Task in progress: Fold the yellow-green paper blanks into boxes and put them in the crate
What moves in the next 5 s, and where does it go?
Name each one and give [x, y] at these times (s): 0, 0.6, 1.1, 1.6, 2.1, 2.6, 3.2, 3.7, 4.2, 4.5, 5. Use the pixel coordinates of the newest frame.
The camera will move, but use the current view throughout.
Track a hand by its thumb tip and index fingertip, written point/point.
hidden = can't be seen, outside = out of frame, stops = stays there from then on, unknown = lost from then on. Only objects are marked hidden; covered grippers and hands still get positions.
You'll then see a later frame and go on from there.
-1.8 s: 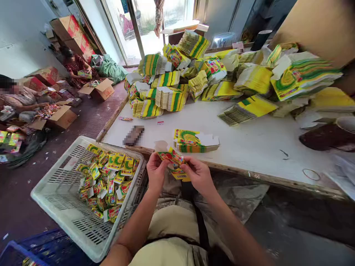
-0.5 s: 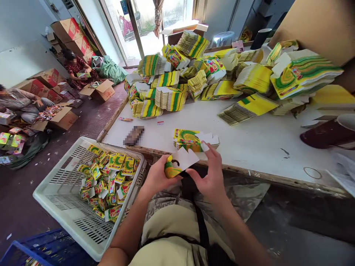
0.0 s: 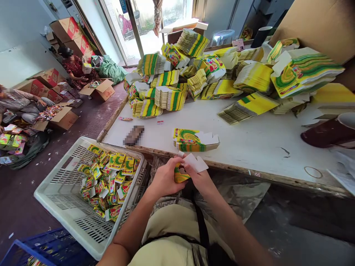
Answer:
yellow-green paper box: [186, 168] [182, 169] [179, 166] [176, 167] [178, 165] [134, 153] hidden hidden hidden hidden hidden
yellow-green paper box: [192, 137] [192, 137] [192, 137] [192, 137] [192, 137] [192, 137] [185, 146] [161, 161] [178, 153] [175, 156] [184, 163]
left hand: [185, 181]/[184, 162] [182, 178]/[180, 164] [182, 175]/[178, 158] [179, 179]/[175, 159] [179, 178]/[174, 157] [137, 161]/[128, 148] [182, 165]/[175, 146] [158, 153]/[167, 154] [175, 157]/[178, 154] [164, 153]/[171, 147] [192, 180]/[185, 156]
right hand: [184, 164]/[179, 154] [182, 169]/[185, 150] [185, 169]/[183, 150] [181, 176]/[177, 170] [179, 172]/[184, 153] [191, 148]/[194, 140] [192, 147]/[197, 150] [171, 176]/[177, 163] [188, 163]/[189, 163] [189, 164]/[188, 166] [199, 165]/[206, 146]

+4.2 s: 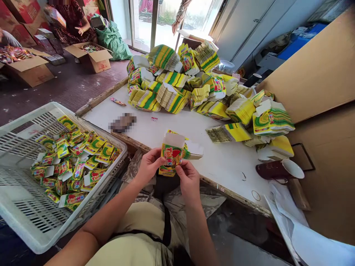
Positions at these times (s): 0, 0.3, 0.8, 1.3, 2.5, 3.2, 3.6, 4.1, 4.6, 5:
yellow-green paper box: [171, 154] [168, 156] [174, 165] [171, 168] [162, 160] [96, 157] stops
yellow-green paper box: [190, 147] [190, 147] [190, 147] [190, 147] [190, 147] [180, 139] [157, 153] [171, 156] [168, 158] [170, 159]
left hand: [166, 157]/[167, 154] [156, 150]/[162, 146] [171, 182]/[171, 158] [164, 179]/[171, 163] [155, 168]/[155, 152] [155, 165]/[154, 154] [145, 146]/[153, 148] [157, 154]/[158, 149] [157, 153]/[158, 153] [151, 153]/[152, 145]
right hand: [174, 165]/[174, 166] [174, 167]/[172, 168] [184, 170]/[194, 154] [165, 175]/[167, 157] [167, 164]/[175, 150] [183, 146]/[188, 145] [150, 170]/[157, 168] [169, 164]/[173, 165] [164, 166]/[170, 170] [172, 168]/[171, 167]

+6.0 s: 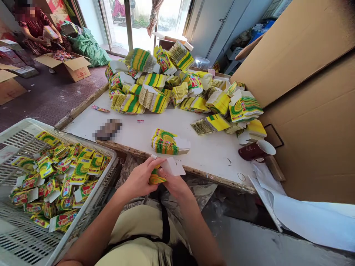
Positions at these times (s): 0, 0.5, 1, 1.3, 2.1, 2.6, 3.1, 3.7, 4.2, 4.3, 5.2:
yellow-green paper box: [163, 171] [157, 169] [154, 167] [155, 165] [82, 171] stops
yellow-green paper box: [169, 139] [169, 139] [169, 139] [169, 139] [165, 138] [136, 158] [149, 160] [155, 164] [160, 169] [158, 169] [152, 165]
left hand: [152, 182]/[164, 161] [153, 179]/[158, 160] [152, 176]/[154, 159] [152, 174]/[154, 157] [127, 167]/[123, 153] [133, 151]/[145, 148] [147, 157]/[146, 155] [155, 178]/[153, 156] [154, 182]/[156, 164] [153, 181]/[155, 162] [148, 174]/[149, 158]
right hand: [160, 168]/[154, 157] [155, 173]/[156, 153] [162, 170]/[157, 165] [159, 172]/[160, 162] [172, 147]/[172, 139] [147, 173]/[153, 164] [155, 169]/[158, 168] [160, 173]/[163, 159] [159, 164]/[153, 156] [157, 169]/[152, 155] [156, 171]/[158, 159]

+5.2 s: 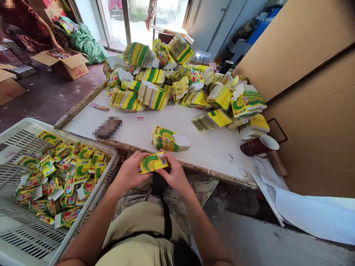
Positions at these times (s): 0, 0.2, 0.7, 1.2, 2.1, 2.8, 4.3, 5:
yellow-green paper box: [153, 162] [123, 150] [82, 155] [82, 155] [82, 155] [82, 155] hidden hidden
yellow-green paper box: [169, 137] [169, 137] [160, 141] [139, 157] [161, 164] [157, 160] [83, 154] [83, 154]
yellow-green paper box: hidden hidden [167, 136] [167, 136] [167, 136] [167, 136] [128, 157] [154, 160]
left hand: [149, 171]/[150, 155] [123, 160]/[118, 146] [150, 168]/[148, 151] [134, 155]/[144, 150] [158, 177]/[157, 154] [150, 170]/[152, 156] [119, 152]/[134, 150] [154, 183]/[149, 148]
right hand: [158, 168]/[159, 156] [166, 152]/[171, 140] [168, 150]/[170, 141] [140, 175]/[147, 163] [162, 164]/[161, 150] [161, 166]/[158, 155] [137, 179]/[144, 164] [164, 165]/[157, 169]

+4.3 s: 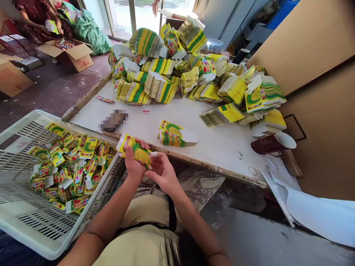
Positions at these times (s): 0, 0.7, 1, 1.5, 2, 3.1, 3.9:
yellow-green paper box: [135, 151] [160, 156] [163, 157] [157, 160] [158, 160] [159, 161] hidden
left hand: [126, 146]/[140, 145] [160, 178]/[155, 143] [163, 172]/[160, 148] [159, 169]/[161, 154] [155, 168]/[156, 153] [156, 170]/[159, 154] [122, 155]/[117, 146]
right hand: [143, 173]/[150, 159] [170, 160]/[163, 164] [169, 158]/[173, 143] [156, 167]/[155, 151] [163, 167]/[158, 162] [163, 168]/[157, 164] [177, 139]/[180, 131]

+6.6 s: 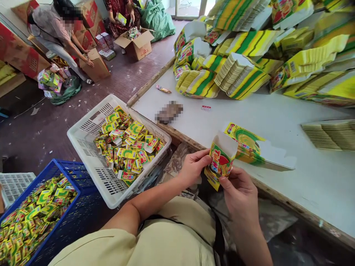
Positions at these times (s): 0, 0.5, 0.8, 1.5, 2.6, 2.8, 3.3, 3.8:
yellow-green paper box: [220, 160] [221, 163] [223, 165] [204, 183] [221, 177] [216, 176] [206, 172] [206, 169]
left hand: [213, 157]/[218, 151] [217, 157]/[216, 156] [219, 159]/[214, 156] [205, 194]/[203, 174] [220, 194]/[216, 165] [216, 190]/[214, 167] [209, 187]/[208, 161] [205, 183]/[204, 162]
right hand: [219, 175]/[224, 170] [222, 175]/[225, 176] [229, 178]/[229, 175] [222, 193]/[211, 188] [220, 174]/[233, 163] [213, 169]/[211, 158] [208, 178]/[203, 165] [212, 178]/[205, 171]

